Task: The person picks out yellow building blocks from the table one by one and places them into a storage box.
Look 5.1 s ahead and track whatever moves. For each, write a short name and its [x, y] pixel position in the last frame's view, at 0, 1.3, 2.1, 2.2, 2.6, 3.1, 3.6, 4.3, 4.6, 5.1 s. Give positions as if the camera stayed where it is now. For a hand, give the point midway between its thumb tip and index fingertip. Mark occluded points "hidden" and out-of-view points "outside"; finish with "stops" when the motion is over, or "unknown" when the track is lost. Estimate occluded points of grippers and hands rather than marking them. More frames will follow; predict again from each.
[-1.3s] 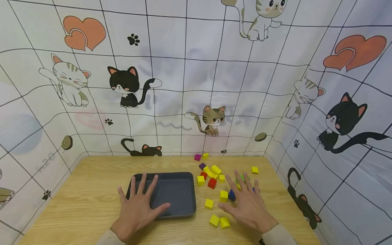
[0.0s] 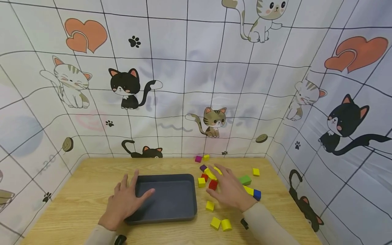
yellow cube block: [202, 182] [202, 182] [200, 183] [200, 183] [201, 182] [197, 175] [176, 179] [151, 191] stops
left hand: [147, 179] [134, 187] stops
right hand: [209, 178] [201, 181] [200, 184] [201, 185] [200, 184] [197, 176] [176, 180] [153, 191] [157, 188] [169, 177]

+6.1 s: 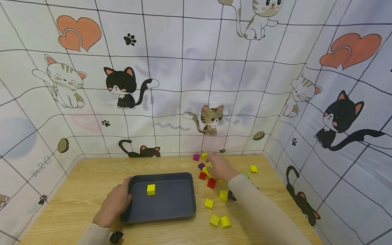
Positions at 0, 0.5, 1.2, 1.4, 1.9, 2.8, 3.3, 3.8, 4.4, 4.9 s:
yellow rectangular block: [216, 168] [216, 168] [214, 168] [214, 168] [212, 165] [194, 168] [179, 176] [169, 185] [164, 188] [163, 189]
right hand: [208, 167] [215, 168] [215, 169] [215, 169] [213, 166] [194, 169] [179, 178] [169, 187] [165, 191] [163, 192]

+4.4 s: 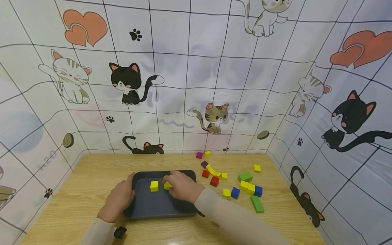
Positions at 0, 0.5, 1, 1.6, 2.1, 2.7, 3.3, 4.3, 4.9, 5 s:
right hand: [168, 188] [167, 189] [167, 186] [172, 181] [185, 173] [201, 161] [204, 158] [212, 160] [215, 163] [215, 162]

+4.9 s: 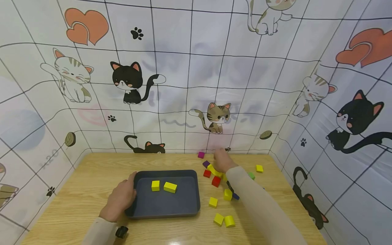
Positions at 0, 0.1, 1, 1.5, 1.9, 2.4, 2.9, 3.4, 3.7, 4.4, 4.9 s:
small flat yellow block: hidden hidden [209, 165] [204, 170] [196, 176] [190, 182] [184, 187] stops
right hand: [217, 163] [217, 162] [209, 167] [202, 173] [195, 178] [190, 185] [186, 192] [186, 192] [188, 189] [206, 174] [217, 169]

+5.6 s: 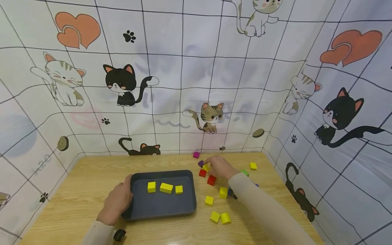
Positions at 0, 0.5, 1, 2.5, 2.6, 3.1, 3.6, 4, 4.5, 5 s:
yellow arch block: [207, 167] [207, 167] [208, 167] [190, 166] [187, 167] [177, 175] [176, 179] [177, 180] stops
right hand: [209, 169] [208, 170] [209, 170] [190, 168] [188, 169] [178, 176] [177, 180] [177, 179] [184, 176] [201, 174]

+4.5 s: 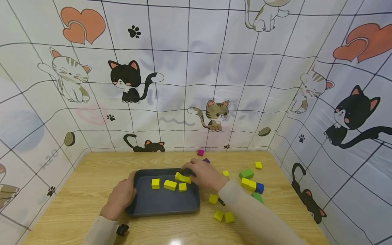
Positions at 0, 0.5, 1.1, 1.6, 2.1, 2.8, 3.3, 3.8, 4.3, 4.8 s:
small flat yellow block: [226, 174] [226, 174] [226, 174] [226, 174] [225, 174] [225, 174] [223, 173] [218, 175] [206, 179] [196, 181]
right hand: [189, 174] [205, 172] [222, 173] [225, 175] [225, 176] [225, 175] [222, 175] [217, 177] [205, 181] [195, 183]

